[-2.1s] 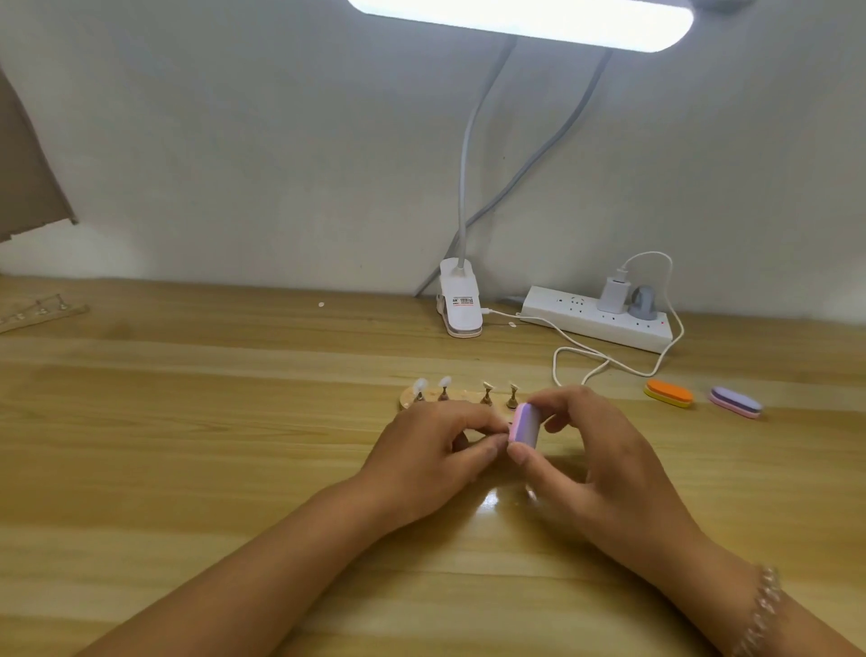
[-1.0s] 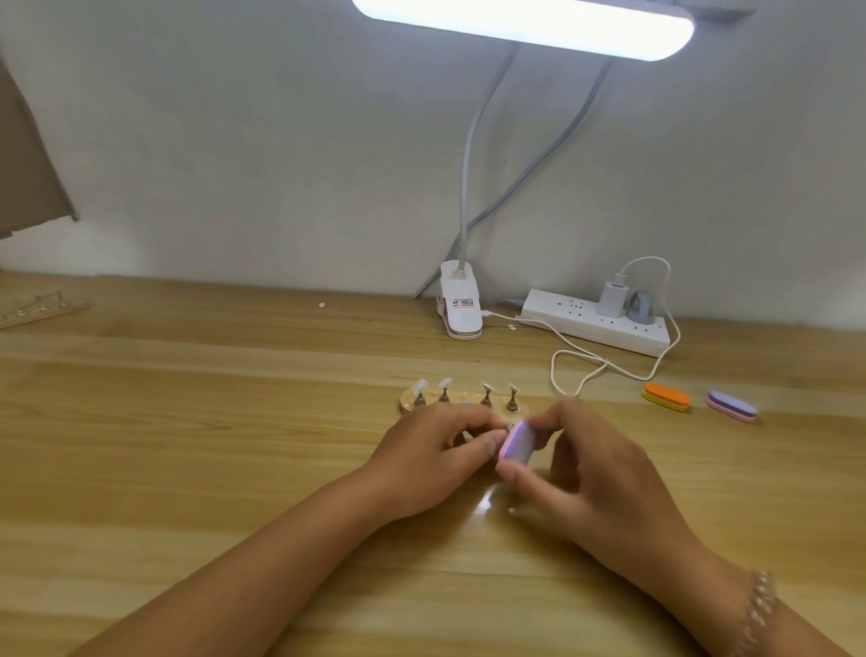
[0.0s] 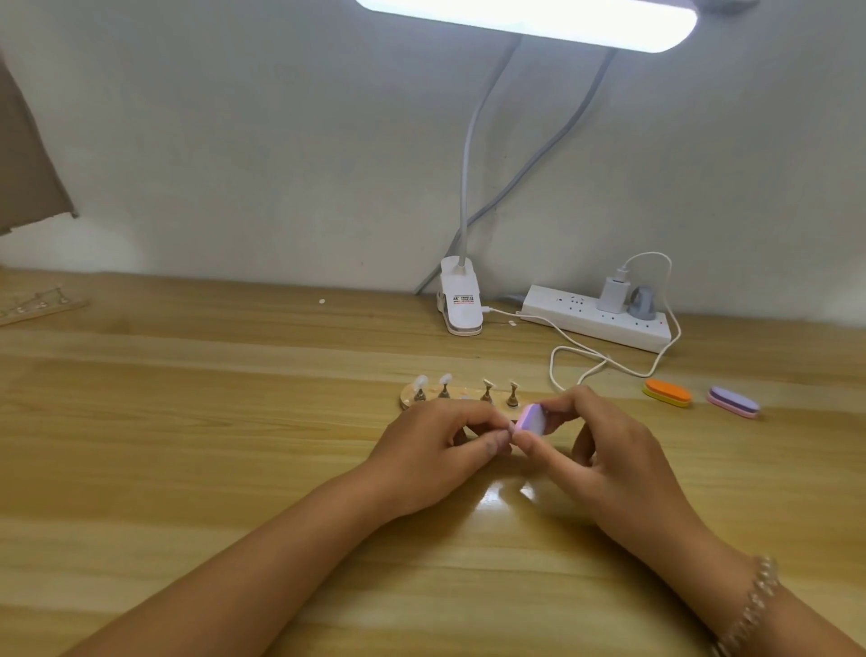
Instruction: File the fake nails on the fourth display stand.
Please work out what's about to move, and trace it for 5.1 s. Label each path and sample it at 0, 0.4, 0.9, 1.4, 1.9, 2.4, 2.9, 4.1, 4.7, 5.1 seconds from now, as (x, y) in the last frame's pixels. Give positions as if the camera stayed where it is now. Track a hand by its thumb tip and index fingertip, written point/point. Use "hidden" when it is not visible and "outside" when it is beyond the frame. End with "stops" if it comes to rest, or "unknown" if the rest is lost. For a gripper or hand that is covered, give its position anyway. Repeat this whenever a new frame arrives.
purple and pink nail buffer: (529, 421) (535, 418) (534, 415) (518, 435) (529, 427) (514, 442) (520, 431) (521, 433) (528, 428) (514, 440)
left hand: (502, 437)/(519, 444) (502, 432)/(513, 433) (505, 436)/(517, 435) (506, 449)/(512, 446) (511, 449)/(518, 446) (510, 453)/(511, 452) (501, 448)/(513, 442) (496, 440)/(525, 439) (500, 434)/(514, 450) (498, 429)/(512, 444)
right hand: (517, 444)/(534, 421) (519, 444)/(542, 418) (529, 438)/(542, 413) (506, 455)/(521, 431) (519, 442)/(537, 426) (502, 462)/(522, 437) (510, 455)/(522, 425) (500, 466)/(529, 435) (507, 463)/(534, 424) (499, 474)/(524, 433)

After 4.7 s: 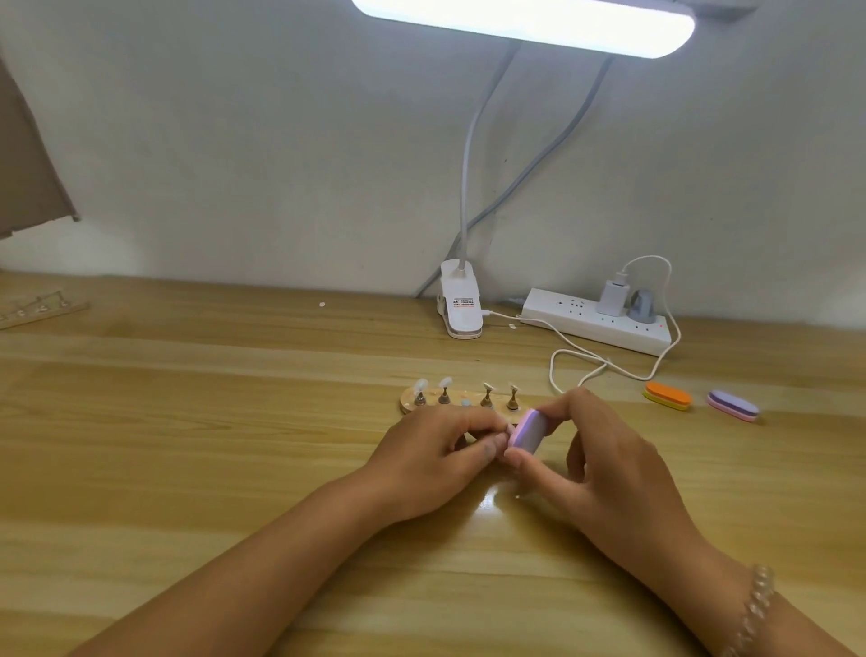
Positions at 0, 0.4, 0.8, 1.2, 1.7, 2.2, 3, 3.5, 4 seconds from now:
purple and pink nail buffer: (528, 432) (514, 444) (530, 423) (522, 435) (535, 418) (519, 432) (515, 450) (536, 433) (513, 443)
left hand: (500, 438)/(514, 454) (499, 433)/(512, 448) (508, 446)/(524, 443) (508, 449)/(511, 447) (508, 442)/(517, 444) (496, 425)/(507, 436) (502, 435)/(520, 441) (510, 454)/(516, 459) (497, 441)/(518, 442)
right hand: (507, 467)/(534, 428) (499, 478)/(525, 436) (522, 440)/(535, 422) (508, 452)/(522, 428) (527, 436)/(535, 422) (509, 457)/(525, 424) (503, 484)/(521, 433) (515, 461)/(539, 425) (504, 467)/(521, 433)

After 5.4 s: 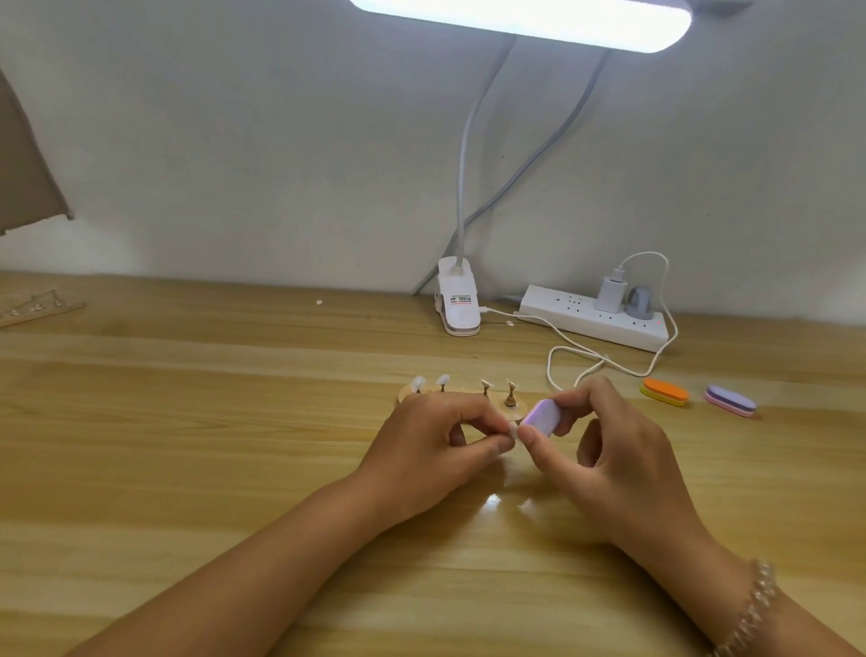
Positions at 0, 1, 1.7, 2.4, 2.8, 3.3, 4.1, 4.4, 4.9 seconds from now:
purple and pink nail buffer: (540, 419) (535, 416) (520, 440) (542, 411) (527, 418) (528, 421) (530, 418) (552, 403) (519, 433)
fake nail on metal peg: (513, 429) (471, 380) (464, 388) stops
fake nail on metal peg: (486, 389) (486, 389) (486, 389) (507, 410) (509, 425) (510, 427) (512, 430) stops
left hand: (507, 443)/(516, 441) (474, 380)/(475, 376) (473, 390)/(461, 363) (508, 421)/(503, 418) (508, 432)/(527, 436) (511, 443)/(524, 449) (507, 434)/(525, 440) (509, 433)/(522, 439) (502, 439)/(523, 437)
right hand: (523, 439)/(554, 416) (531, 427)/(532, 416) (507, 451)/(519, 432) (528, 421)/(542, 405) (510, 439)/(525, 409) (517, 440)/(536, 422) (518, 428)/(528, 413) (545, 412)/(547, 403) (509, 447)/(525, 432)

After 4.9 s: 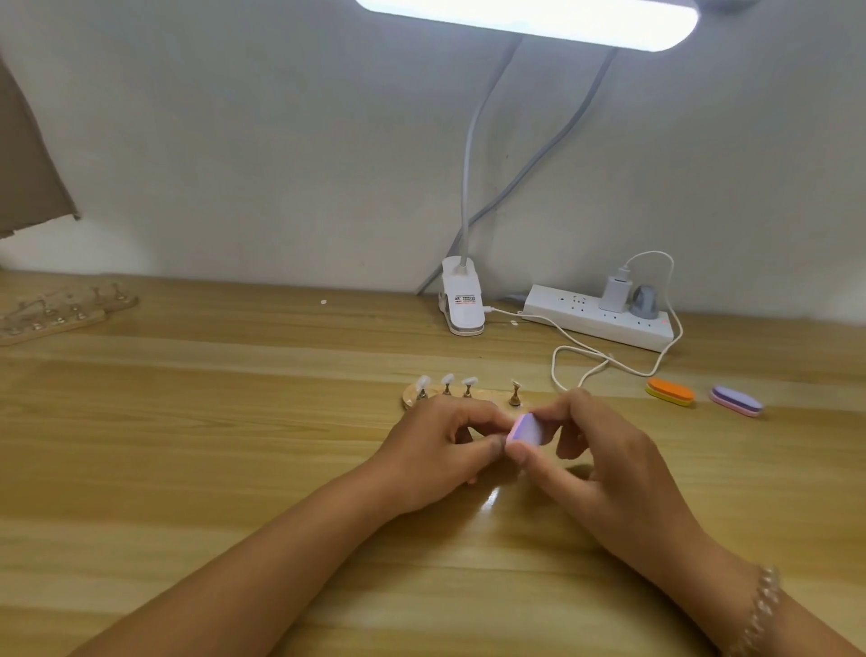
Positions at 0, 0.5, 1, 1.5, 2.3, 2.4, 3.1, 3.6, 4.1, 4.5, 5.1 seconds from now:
purple and pink nail buffer: (525, 432) (530, 431) (543, 419) (524, 445) (543, 413) (522, 436) (525, 431) (539, 414) (519, 431) (551, 404) (530, 417)
fake nail on metal peg: (523, 432) (523, 436) (523, 439) (522, 434) (521, 427) (520, 427) (518, 425) (517, 423) (512, 421) stops
left hand: (507, 439)/(529, 437) (510, 440)/(530, 438) (514, 439)/(529, 441) (510, 440)/(527, 436) (514, 431)/(530, 434) (504, 433)/(527, 436) (505, 432)/(528, 437) (509, 428)/(528, 440) (508, 430)/(509, 431) (505, 423)/(506, 426) (506, 426)/(521, 435)
right hand: (514, 446)/(531, 431) (515, 447)/(539, 431) (526, 434)/(552, 418) (505, 462)/(540, 440) (528, 433)/(548, 412) (512, 458)/(530, 429) (508, 450)/(534, 423) (524, 436)/(546, 412) (506, 456)/(530, 423) (547, 419)/(557, 404) (521, 440)/(536, 407)

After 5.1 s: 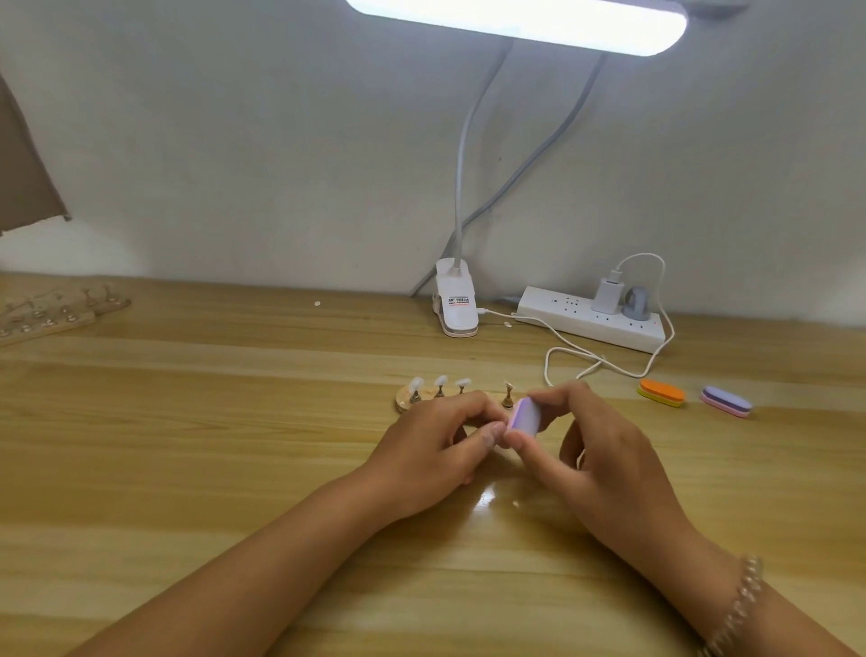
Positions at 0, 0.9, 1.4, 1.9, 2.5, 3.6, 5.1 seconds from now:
left hand: (498, 427)/(514, 436) (501, 426)/(502, 429) (508, 433)/(524, 443) (512, 434)/(528, 446) (519, 433)/(530, 446) (504, 424)/(518, 435) (515, 438)/(508, 433)
right hand: (512, 441)/(528, 408) (520, 440)/(528, 410) (506, 444)/(525, 416) (520, 430)/(524, 414) (518, 436)/(528, 405) (509, 452)/(534, 417) (517, 434)/(545, 419)

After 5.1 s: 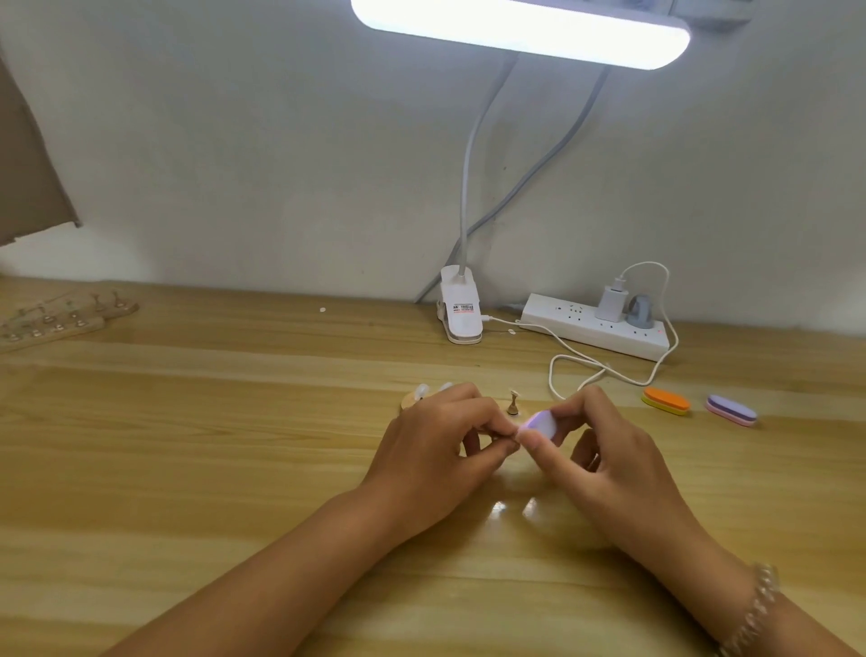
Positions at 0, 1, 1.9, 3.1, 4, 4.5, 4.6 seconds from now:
purple and pink nail buffer: (537, 427) (540, 423) (536, 423) (525, 436) (540, 420) (522, 436) (534, 426)
left hand: (520, 445)/(513, 441) (523, 445)/(532, 439) (520, 439)/(524, 433) (512, 440)/(528, 435) (510, 433)/(517, 431) stops
right hand: (523, 442)/(550, 427) (527, 440)/(545, 422) (517, 441)/(544, 423) (506, 460)/(534, 430) (518, 442)/(551, 418) (506, 469)/(535, 444) (520, 441)/(545, 442)

